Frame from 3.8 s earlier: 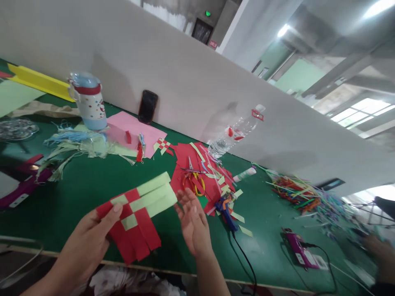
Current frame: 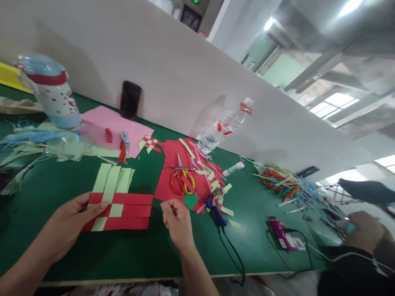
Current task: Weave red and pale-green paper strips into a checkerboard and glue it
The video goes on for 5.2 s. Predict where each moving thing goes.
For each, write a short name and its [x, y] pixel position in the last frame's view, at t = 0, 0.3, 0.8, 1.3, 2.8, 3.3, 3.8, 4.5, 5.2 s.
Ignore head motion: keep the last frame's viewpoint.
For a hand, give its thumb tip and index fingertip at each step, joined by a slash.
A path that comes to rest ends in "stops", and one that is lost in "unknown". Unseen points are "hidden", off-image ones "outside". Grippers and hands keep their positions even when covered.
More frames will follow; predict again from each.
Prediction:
red and pale-green woven paper piece: [117, 204] [119, 204] [120, 205] [122, 205] hidden hidden [117, 212] [123, 223] [134, 202]
right hand: [162, 201]/[162, 210] [174, 195]/[174, 208] [176, 201]/[185, 219] [174, 201]/[183, 219] [159, 220]/[155, 208] [163, 218]/[156, 212] [165, 217]/[158, 213] [135, 197]/[141, 182] [154, 185]/[153, 182]

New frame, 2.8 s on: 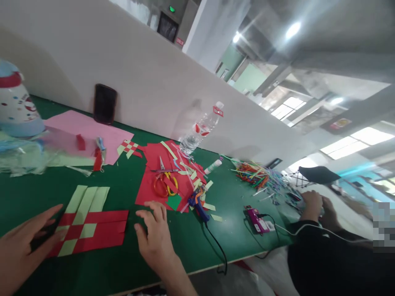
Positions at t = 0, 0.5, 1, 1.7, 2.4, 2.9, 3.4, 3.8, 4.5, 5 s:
red and pale-green woven paper piece: hidden hidden [94, 224] [99, 234] [112, 211] [112, 214] [109, 216] [109, 217] [109, 216] [106, 220]
right hand: [141, 225]/[136, 213] [145, 222]/[137, 218] [147, 221]/[139, 218] [111, 205]/[119, 188] [132, 190]/[133, 186] [133, 190]/[133, 188] [130, 192]/[132, 191] [130, 192]/[132, 192] [130, 192]/[130, 191] [134, 195]/[138, 184]

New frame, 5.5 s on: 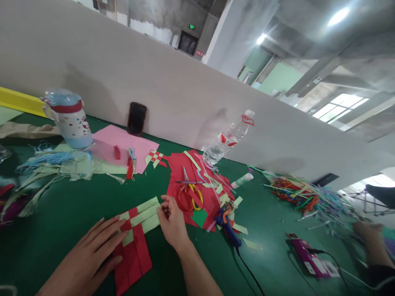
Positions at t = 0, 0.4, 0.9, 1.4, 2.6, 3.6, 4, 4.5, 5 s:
left hand: [118, 253]/[130, 231] [121, 258]/[134, 239] [107, 244]/[119, 233] [112, 228]/[137, 220] [111, 229]/[136, 220] [114, 228]/[137, 220] [110, 228]/[136, 218] [90, 236]/[113, 224] [115, 241]/[115, 219]

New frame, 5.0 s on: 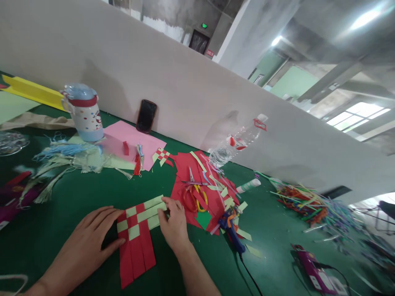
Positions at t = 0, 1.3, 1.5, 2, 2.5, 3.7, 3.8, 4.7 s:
red and pale-green woven paper piece: [140, 231] [141, 231] [141, 231] [141, 230] [137, 261] [147, 219] stops
left hand: [121, 235]/[122, 213] [91, 228]/[119, 217] [92, 228]/[119, 217] [93, 228]/[120, 217] [100, 267]/[116, 249] [116, 226]/[125, 214] [116, 224]/[126, 213] [118, 227]/[126, 214]
right hand: [163, 209]/[161, 199] [164, 207]/[162, 198] [164, 208]/[162, 198] [161, 212]/[160, 198] outside/[136, 261] [171, 218]/[172, 206] [174, 219]/[171, 209] [156, 228]/[154, 215]

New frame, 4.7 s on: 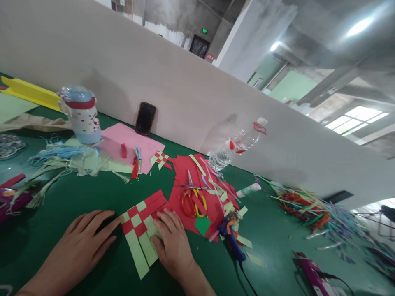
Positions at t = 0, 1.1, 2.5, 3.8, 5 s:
left hand: [113, 233]/[122, 219] [109, 236]/[119, 222] [110, 235]/[118, 221] [110, 237]/[118, 222] [132, 238]/[141, 231]
right hand: [153, 235]/[151, 220] [165, 224]/[160, 212] [158, 207]/[159, 195] [156, 207]/[156, 196] [147, 229]/[145, 223]

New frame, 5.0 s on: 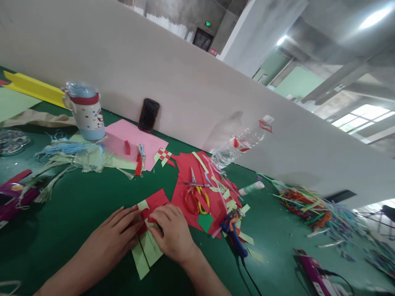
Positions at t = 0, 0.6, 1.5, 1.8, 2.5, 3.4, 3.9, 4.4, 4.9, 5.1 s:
red and pale-green woven paper piece: [146, 226] [145, 224] [147, 225] [145, 226] [143, 226] [141, 213] [140, 213] [139, 211] [139, 208] [142, 205]
scissors with red and yellow handles: [196, 193] [196, 193] [196, 193] [196, 193] [196, 193] [196, 193] [196, 191] [197, 220] [194, 248] [187, 232]
left hand: [136, 233]/[144, 226] [135, 233]/[143, 224] [127, 217]/[144, 212] [125, 209]/[126, 200] [132, 213]/[127, 212] [138, 198]/[135, 190] [135, 204]/[136, 189] [136, 201]/[136, 189] [133, 196]/[130, 190] [133, 196]/[128, 193]
right hand: [151, 225]/[149, 219] [148, 234]/[142, 239] [167, 213]/[158, 205] [167, 213]/[158, 204] [226, 217]/[219, 207] [202, 211]/[198, 208] [201, 207]/[200, 195] [206, 236]/[203, 221] [184, 264]/[180, 228] [180, 250]/[180, 212]

